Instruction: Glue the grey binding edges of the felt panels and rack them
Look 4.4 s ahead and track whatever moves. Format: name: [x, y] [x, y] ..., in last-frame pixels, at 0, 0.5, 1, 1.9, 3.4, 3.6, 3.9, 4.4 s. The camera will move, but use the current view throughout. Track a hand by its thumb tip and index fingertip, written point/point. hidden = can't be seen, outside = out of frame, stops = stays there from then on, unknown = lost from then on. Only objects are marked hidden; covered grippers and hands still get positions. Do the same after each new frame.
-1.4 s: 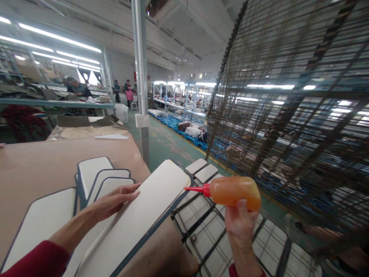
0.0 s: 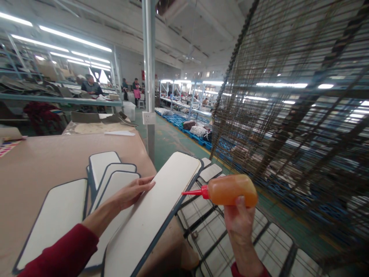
amber glue bottle with red nozzle: [231, 190] [227, 191] [224, 192] [214, 193] [203, 195] [203, 196] [204, 185] [234, 157]
white felt panel with grey binding: [155, 212] [159, 205] [161, 200] [158, 191] [150, 174] [150, 173] [151, 173] [151, 184]
left hand: [157, 184]/[164, 179] [160, 179]/[165, 173] [161, 173]/[165, 170] [158, 167]/[160, 167] [147, 161]/[147, 162] [145, 159]/[144, 161] [146, 158]/[144, 159] [147, 170]/[151, 165]
right hand: [240, 194]/[240, 180] [236, 194]/[234, 179] [233, 195]/[233, 180] [221, 197]/[221, 181] [208, 197]/[212, 182] [206, 199]/[213, 184] [213, 184]/[208, 176] [245, 156]/[242, 151]

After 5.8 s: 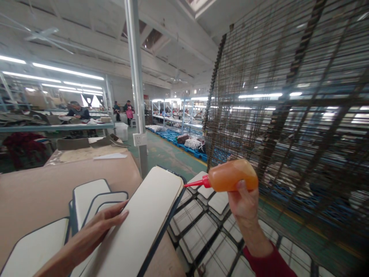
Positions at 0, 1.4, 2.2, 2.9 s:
amber glue bottle with red nozzle: [232, 176] [196, 189] [178, 181] [149, 206]
white felt panel with grey binding: [141, 225] [150, 223] [122, 234] [108, 230]
left hand: [132, 212]/[140, 200] [141, 208]/[145, 186] [112, 214]/[116, 188] [98, 211]/[109, 188]
right hand: [240, 180]/[242, 166] [200, 193]/[205, 179] [180, 183]/[189, 167] [154, 198]/[165, 175]

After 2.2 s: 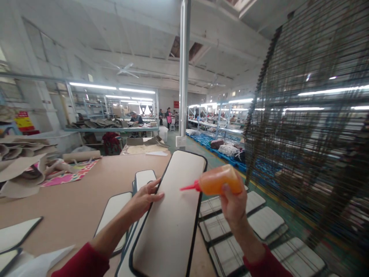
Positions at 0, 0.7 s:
amber glue bottle with red nozzle: [219, 181] [193, 196]
white felt panel with grey binding: [172, 212] [163, 206]
left hand: [168, 194]/[167, 177] [158, 189]/[162, 175]
right hand: [222, 183]/[229, 171] [198, 190]/[206, 174]

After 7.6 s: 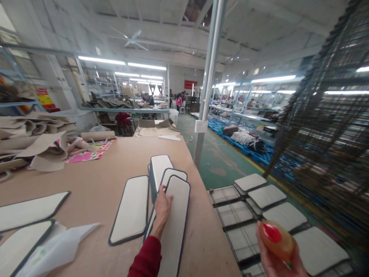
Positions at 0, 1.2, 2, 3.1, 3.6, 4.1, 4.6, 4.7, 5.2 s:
amber glue bottle with red nozzle: [277, 240] outside outside outside outside outside outside outside outside
white felt panel with grey binding: [172, 223] outside outside outside outside outside [184, 270] [183, 267] [178, 264]

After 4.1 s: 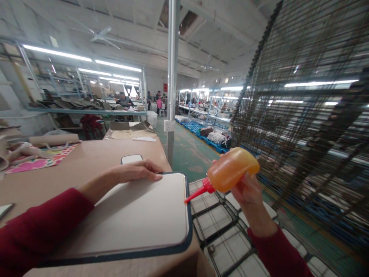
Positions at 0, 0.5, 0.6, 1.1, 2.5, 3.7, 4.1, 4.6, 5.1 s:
amber glue bottle with red nozzle: [232, 170] [232, 174] [232, 175] [236, 177] [233, 181] [214, 178] [212, 180] [212, 185] [212, 188]
white felt panel with grey binding: [128, 215] [127, 214] [126, 213] [125, 215] [141, 216] [140, 220] [142, 215] [147, 207] [149, 199]
left hand: [163, 179]/[166, 185] [160, 177]/[160, 182] [160, 176]/[159, 182] [156, 173]/[160, 176] [154, 174]/[157, 173] [153, 170]/[149, 173] [153, 166]/[150, 168] [155, 160]/[154, 162] [152, 159]/[155, 161]
right hand: [244, 171]/[236, 152] [244, 174]/[233, 152] [245, 175]/[233, 153] [247, 179]/[244, 160] [239, 185]/[244, 172] [220, 178]/[221, 164] [219, 182]/[221, 164] [220, 187]/[220, 165] [220, 190]/[219, 168]

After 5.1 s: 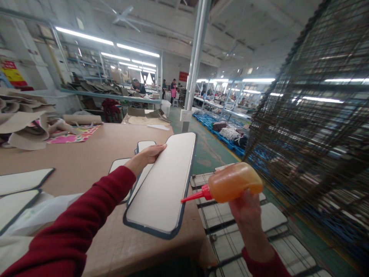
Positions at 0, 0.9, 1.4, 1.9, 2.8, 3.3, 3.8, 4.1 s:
amber glue bottle with red nozzle: [234, 183] [232, 186] [238, 192] [240, 197] [228, 200] [213, 199] [194, 185] [196, 180]
white felt panel with grey binding: [164, 183] [162, 176] [164, 172] [167, 171] hidden hidden hidden [181, 161]
left hand: [169, 146]/[172, 148] [159, 148]/[162, 147] [152, 150]/[155, 148] [152, 153]/[154, 149] unknown
right hand: [244, 186]/[242, 164] [243, 190]/[240, 172] [246, 197]/[250, 179] [246, 202]/[258, 187] [231, 205]/[249, 191] [221, 201]/[230, 187] [209, 184]/[200, 178] [208, 176]/[198, 171]

